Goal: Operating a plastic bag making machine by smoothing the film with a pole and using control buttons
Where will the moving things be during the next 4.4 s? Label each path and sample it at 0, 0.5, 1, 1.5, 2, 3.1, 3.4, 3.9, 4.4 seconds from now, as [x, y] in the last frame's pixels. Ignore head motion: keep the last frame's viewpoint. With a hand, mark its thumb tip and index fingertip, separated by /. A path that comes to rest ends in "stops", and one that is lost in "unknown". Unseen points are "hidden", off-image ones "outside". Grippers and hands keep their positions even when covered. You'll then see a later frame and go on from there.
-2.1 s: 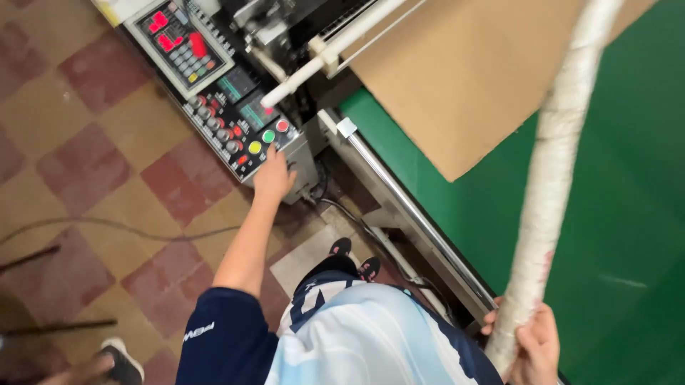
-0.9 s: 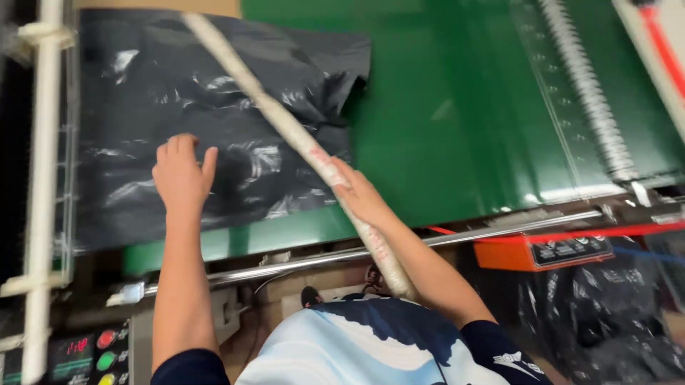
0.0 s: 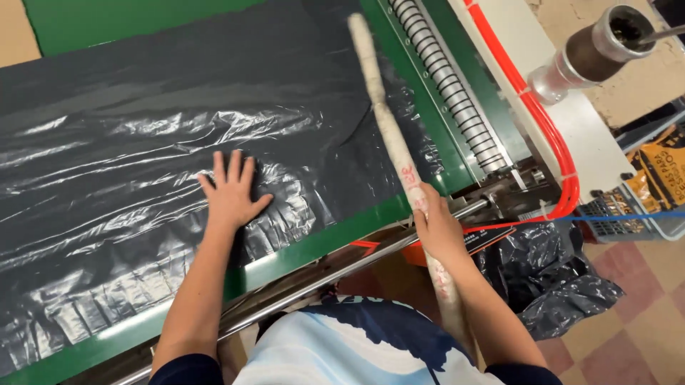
long white tape-wrapped pole: [412, 184] [391, 172] [99, 266] outside [383, 178] outside [237, 222] [345, 195] [160, 237]
black plastic bag sheet: [203, 166] [139, 194] [101, 220] [101, 220] hidden hidden hidden hidden hidden
left hand: [271, 198]/[251, 160] [242, 230]/[224, 204] outside outside [118, 221]/[87, 202] outside [1, 236]/outside [117, 207]/[89, 190] [20, 229]/outside
right hand: [417, 212]/[422, 184] [393, 198]/[401, 160] [171, 311]/[159, 270] [63, 377]/[27, 352] [379, 180]/[386, 156] outside/[35, 360] [247, 248]/[248, 220] [347, 213]/[354, 185] [210, 285]/[196, 245]

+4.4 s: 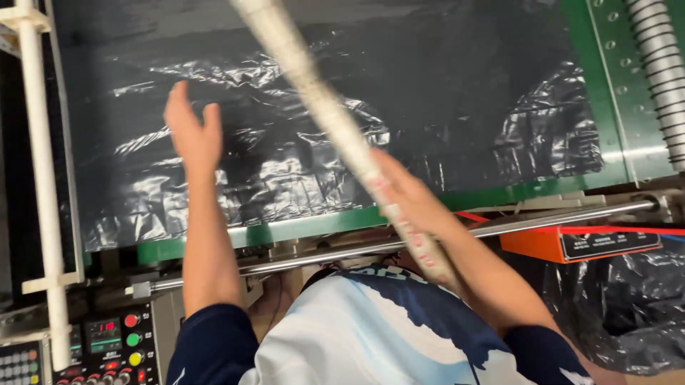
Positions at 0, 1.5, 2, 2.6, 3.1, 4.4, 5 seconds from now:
long white tape-wrapped pole: [345, 134] [477, 140] [177, 187] [567, 166] [527, 151] [565, 176] [562, 166]
black plastic bag sheet: hidden hidden hidden hidden hidden [313, 118] [326, 125]
left hand: [212, 107]/[182, 84] [267, 117]/[233, 86] [99, 151]/[79, 133] [265, 116]/[244, 97] [278, 125]/[259, 101] [293, 127]/[272, 99] [437, 154]/[437, 151]
right hand: [378, 189]/[370, 151] [486, 171]/[493, 133] [268, 234]/[248, 209] [558, 179]/[580, 156] [533, 162]/[543, 143] [549, 210]/[571, 181] [557, 175]/[569, 145]

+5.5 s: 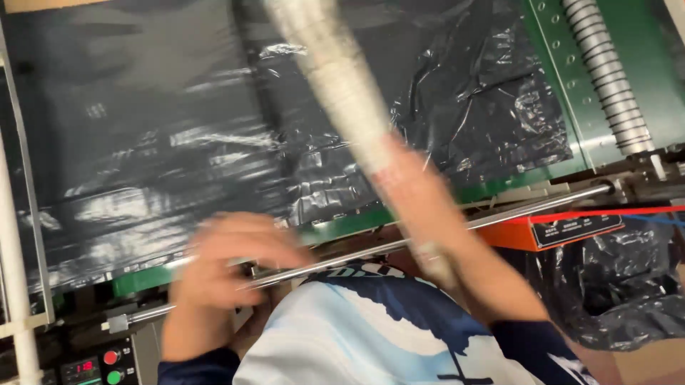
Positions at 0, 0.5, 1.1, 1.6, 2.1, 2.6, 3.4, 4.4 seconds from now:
long white tape-wrapped pole: [364, 123] [509, 140] [517, 135] [185, 178] [510, 149] [489, 162] [190, 198] [489, 123]
left hand: [260, 307]/[308, 263] [255, 126]/[229, 107] [273, 134]/[243, 112] [16, 163]/[18, 159] [238, 127]/[213, 108] [260, 132]/[234, 111] [90, 176]/[90, 171] [275, 129]/[246, 109]
right hand: [389, 172]/[390, 138] [502, 158]/[517, 132] [518, 146]/[530, 125] [288, 228]/[265, 202] [516, 189]/[524, 157] [491, 187]/[494, 157] [274, 238]/[257, 212] [488, 135]/[497, 113]

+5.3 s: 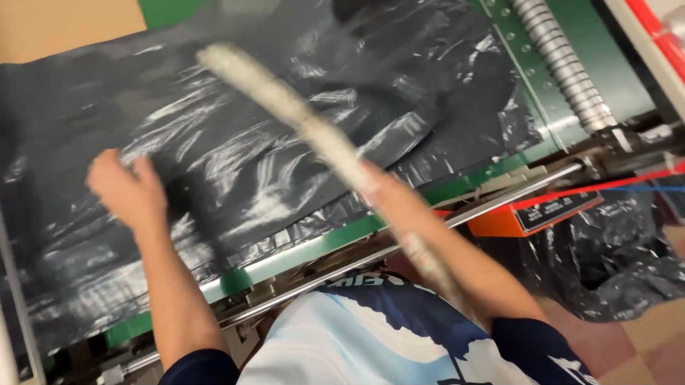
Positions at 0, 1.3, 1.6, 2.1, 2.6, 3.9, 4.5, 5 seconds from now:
long white tape-wrapped pole: [342, 155] [138, 266] [209, 212] [290, 164] [293, 169] [298, 171] [502, 145] [554, 144]
black plastic bag sheet: hidden hidden hidden hidden hidden [155, 167] [246, 148] [266, 134]
left hand: [141, 159]/[116, 152] [41, 243]/[45, 242] [122, 206]/[110, 193] [143, 199]/[134, 189] [135, 206]/[126, 197] [150, 196]/[124, 186] [404, 194]/[407, 188] [433, 131]/[431, 121]
right hand: [366, 190]/[361, 164] [242, 286]/[215, 265] [288, 256]/[265, 228] [342, 232]/[334, 199] [328, 230]/[325, 198] [314, 188]/[309, 167] [503, 147]/[505, 111] [568, 181]/[574, 142]

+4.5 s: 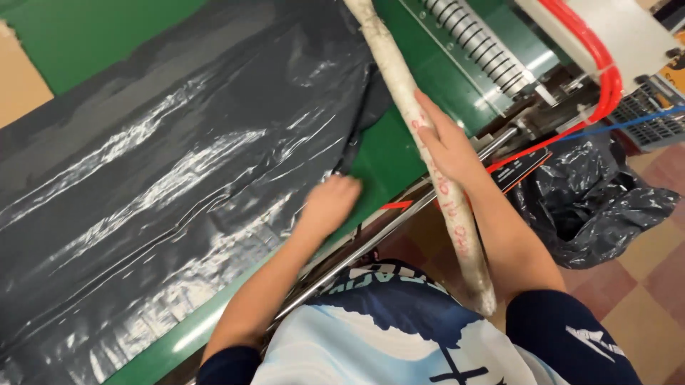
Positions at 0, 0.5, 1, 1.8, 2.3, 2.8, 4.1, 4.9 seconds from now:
long white tape-wrapped pole: [423, 128] [471, 116] [401, 133] [154, 268] [422, 140] [229, 202] [401, 129] [66, 363]
black plastic bag sheet: [171, 192] [199, 169] [203, 186] [306, 132] hidden hidden hidden hidden
left hand: [354, 194]/[356, 188] [370, 124]/[365, 115] [397, 170]/[393, 147] [32, 319]/[28, 312] [177, 206]/[147, 199] [93, 270]/[74, 258] [171, 199]/[141, 192] outside
right hand: [425, 130]/[417, 95] [492, 149]/[489, 110] [431, 167]/[417, 129] [220, 284]/[202, 264] [417, 126]/[418, 102] [280, 224]/[259, 199] [415, 154]/[413, 127] [177, 346]/[148, 333]

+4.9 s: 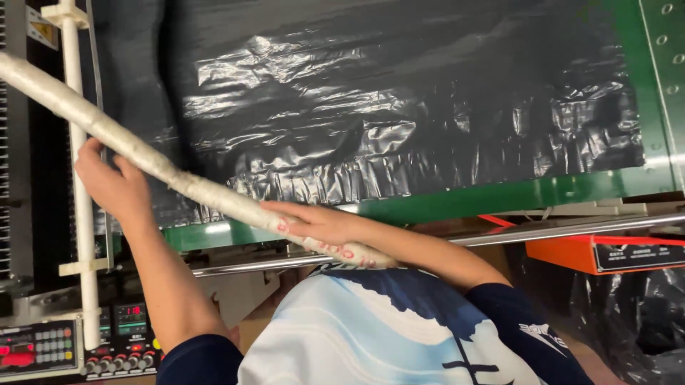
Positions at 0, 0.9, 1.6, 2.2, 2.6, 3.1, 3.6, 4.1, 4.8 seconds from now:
long white tape-wrapped pole: [203, 190] [489, 157] [662, 178] [391, 135] [578, 146] [568, 116] [240, 141] [578, 143] [372, 114]
left hand: [113, 159]/[103, 140] [314, 98]/[286, 77] [535, 142]/[534, 137] [460, 262]/[476, 253] [302, 121]/[280, 91] [312, 134]/[288, 102] [75, 108]/[95, 100] [279, 112]/[252, 94] [206, 114]/[192, 95]
right hand: [284, 227]/[262, 203] [507, 202]/[504, 172] [661, 210]/outside [438, 189]/[423, 159] [567, 166]/[589, 141] [565, 132]/[580, 113] [335, 205]/[315, 176] [572, 178]/[590, 154] [414, 178]/[405, 140]

